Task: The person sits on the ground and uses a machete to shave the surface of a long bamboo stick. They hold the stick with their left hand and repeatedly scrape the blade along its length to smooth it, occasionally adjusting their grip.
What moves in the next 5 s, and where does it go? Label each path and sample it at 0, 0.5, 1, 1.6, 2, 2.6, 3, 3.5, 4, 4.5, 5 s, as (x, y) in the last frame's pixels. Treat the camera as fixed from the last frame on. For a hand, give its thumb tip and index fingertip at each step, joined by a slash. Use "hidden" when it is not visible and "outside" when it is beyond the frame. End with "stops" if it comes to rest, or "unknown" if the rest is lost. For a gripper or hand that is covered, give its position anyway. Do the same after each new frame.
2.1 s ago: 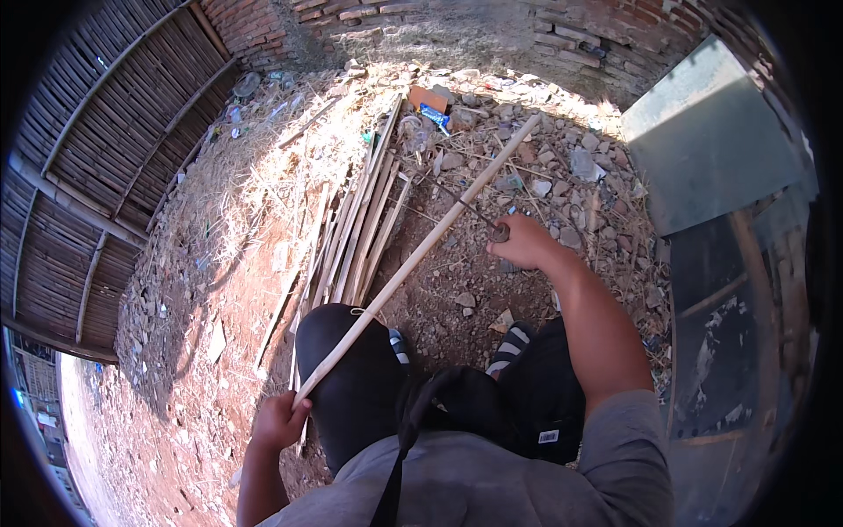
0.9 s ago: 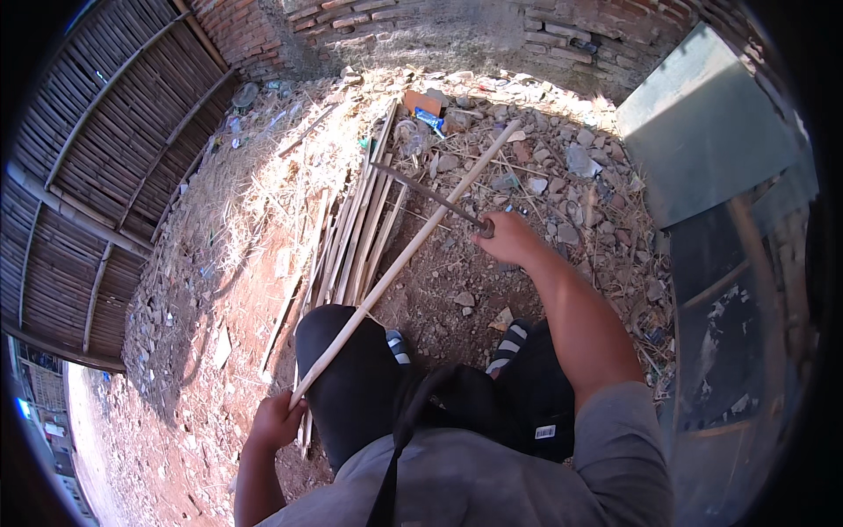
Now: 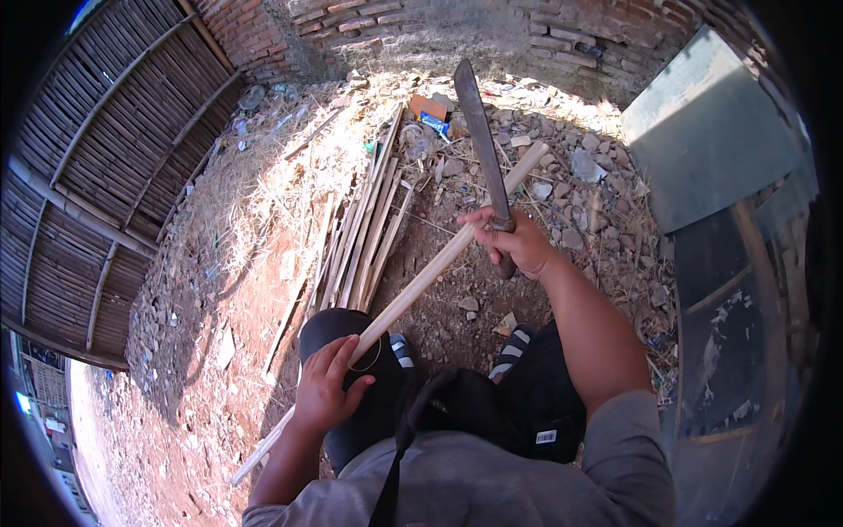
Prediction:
long pale bamboo stick: (390, 315) (397, 313) (387, 317) (341, 357) (347, 348) (342, 358) (345, 360) (341, 348) stops
dark steel machete: (486, 158) (476, 167) (443, 184) (399, 270) (413, 243) (394, 274) (400, 272) (439, 226) (438, 230) (411, 245) (408, 263)
left hand: (371, 374)/(358, 347) (240, 340)/(233, 334) (354, 366)/(340, 363) (325, 395)/(310, 410) (323, 390)/(311, 405) (318, 392)/(308, 408) (322, 396)/(308, 409) (316, 386)/(312, 402) stops
right hand: (477, 235)/(470, 225) (475, 244)/(466, 233) (468, 255)/(468, 222) (455, 287)/(465, 275) (454, 278)/(459, 259) (455, 289)/(457, 270) (459, 294)/(459, 274) (474, 269)/(479, 254) (472, 272)/(473, 256) (462, 281)/(467, 261) (464, 283)/(468, 270)

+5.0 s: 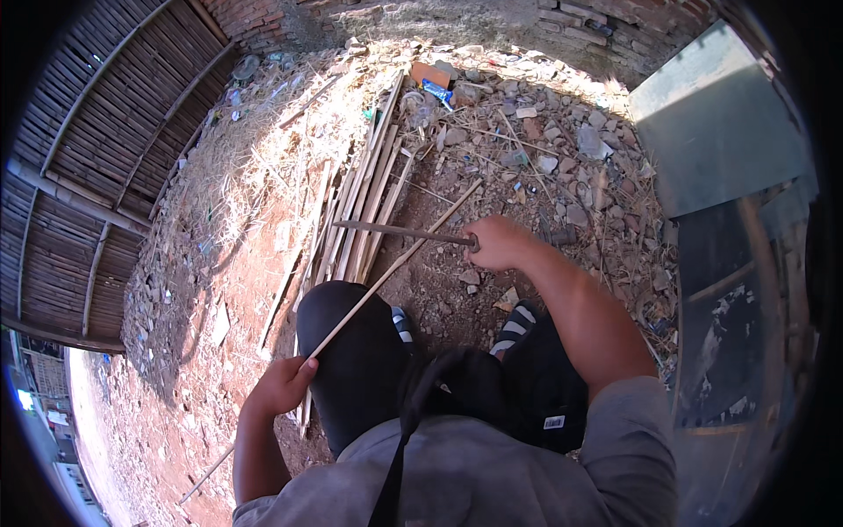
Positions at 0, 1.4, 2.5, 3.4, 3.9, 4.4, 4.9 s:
dark steel machete: (412, 233) (451, 188) (402, 247) (402, 223) (389, 243) (422, 201) (421, 203)
right hand: (470, 256)/(475, 243) (495, 230)/(494, 211) (470, 257)/(473, 243) (466, 258)/(470, 237) (463, 254)/(467, 238) (476, 242)/(476, 228) (480, 242)/(483, 230)

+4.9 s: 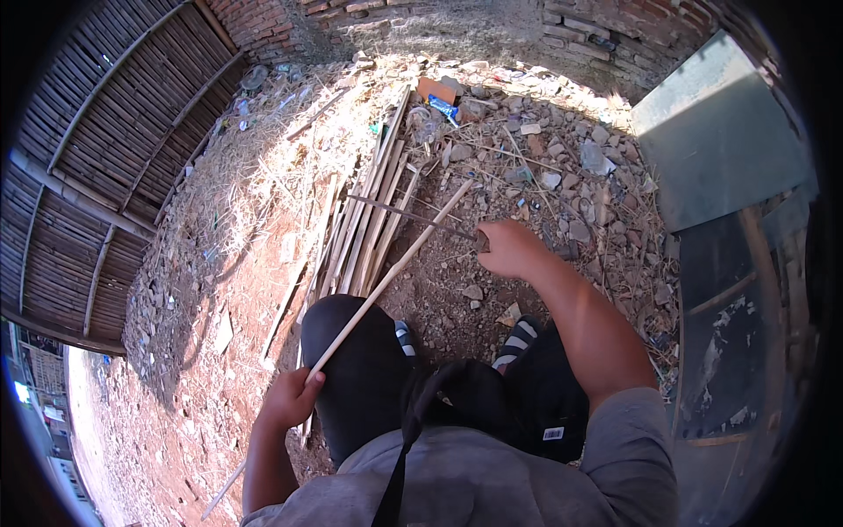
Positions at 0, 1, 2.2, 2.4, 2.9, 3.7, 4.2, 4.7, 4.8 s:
dark steel machete: (424, 220) (392, 275) (413, 238) (434, 208) (444, 198) (414, 245) (447, 195) (452, 198) (439, 207)
right hand: (481, 258)/(484, 246) (471, 277)/(468, 265) (477, 268)/(478, 257) (487, 253)/(488, 243) (491, 248)/(491, 236) (478, 268)/(475, 254) (492, 245)/(491, 234) (490, 248)/(491, 238) (486, 253)/(487, 243)

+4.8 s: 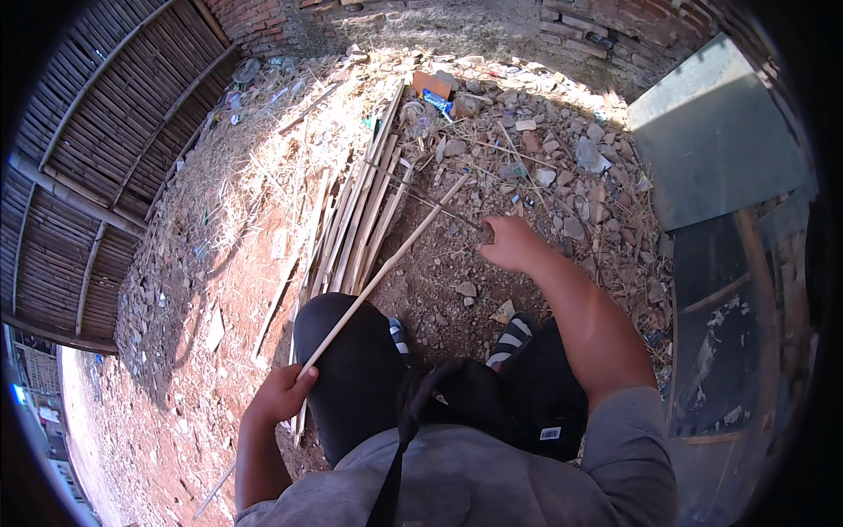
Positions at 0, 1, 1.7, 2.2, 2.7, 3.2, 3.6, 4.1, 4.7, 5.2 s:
long pale bamboo stick: (339, 328) (335, 328) (348, 338) (367, 321) (373, 299) (375, 306) (364, 302) (374, 310) (367, 297) (367, 303)
dark steel machete: (433, 203) (401, 239) (387, 220) (425, 176) (412, 199) (403, 238) (397, 251) (386, 290) (432, 203) (414, 225)
left hand: (315, 369)/(305, 387) (315, 368)/(308, 384) (324, 383)/(305, 392) (309, 393)/(295, 390) (319, 399)/(301, 408) (316, 388)/(302, 402) (313, 386)/(304, 403) (319, 388)/(301, 402) (311, 381)/(303, 398) (313, 382)/(302, 400)
right hand: (482, 251)/(482, 240) (467, 268)/(466, 256) (432, 282)/(435, 266) (451, 252)/(445, 233) (471, 243)/(474, 219) (463, 265)/(468, 253) (463, 275)/(462, 262) (464, 281)/(461, 268) (477, 255)/(474, 235) (474, 264)/(473, 251)

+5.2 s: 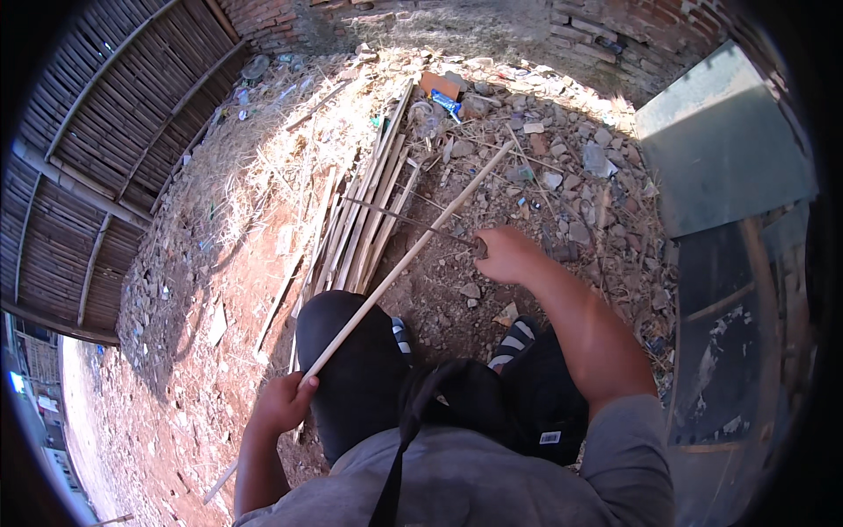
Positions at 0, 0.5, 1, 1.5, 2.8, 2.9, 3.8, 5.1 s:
dark steel machete: (420, 224) (394, 266) (386, 282) (393, 267) (391, 274) (425, 221) (417, 235) (389, 275)
right hand: (480, 265)/(479, 252) (469, 279)/(467, 265) (468, 283)/(462, 268) (466, 279)/(462, 261) (469, 281)/(464, 263) (479, 259)/(478, 243) (479, 269)/(475, 255) (466, 278)/(465, 263)

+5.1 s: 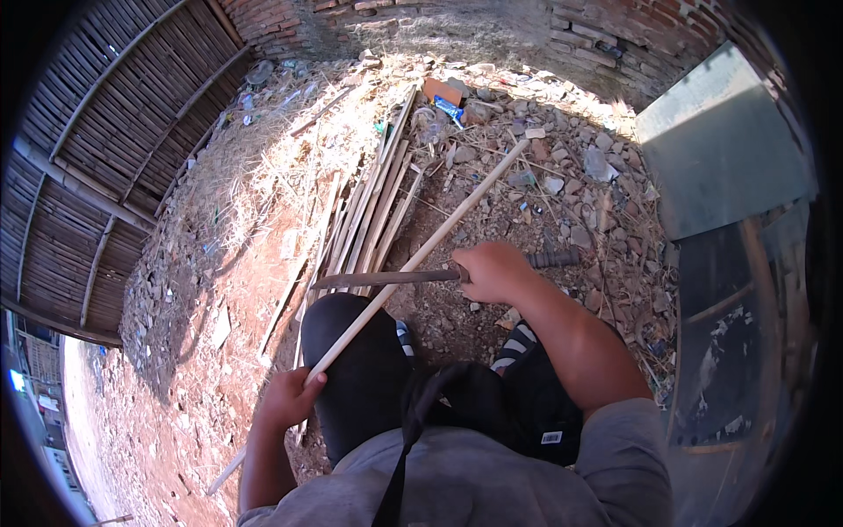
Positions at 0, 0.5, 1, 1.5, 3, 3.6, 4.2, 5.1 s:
dark steel machete: (394, 278) (416, 246) (427, 226) (432, 223) (430, 223) (433, 222) (404, 259) (419, 235)
right hand: (470, 281)/(468, 266) (480, 271)/(478, 260) (482, 262)/(479, 251) (486, 263)/(483, 248) (479, 266)/(478, 254) (484, 261)/(480, 245) (471, 281)/(471, 260) (477, 271)/(479, 257)

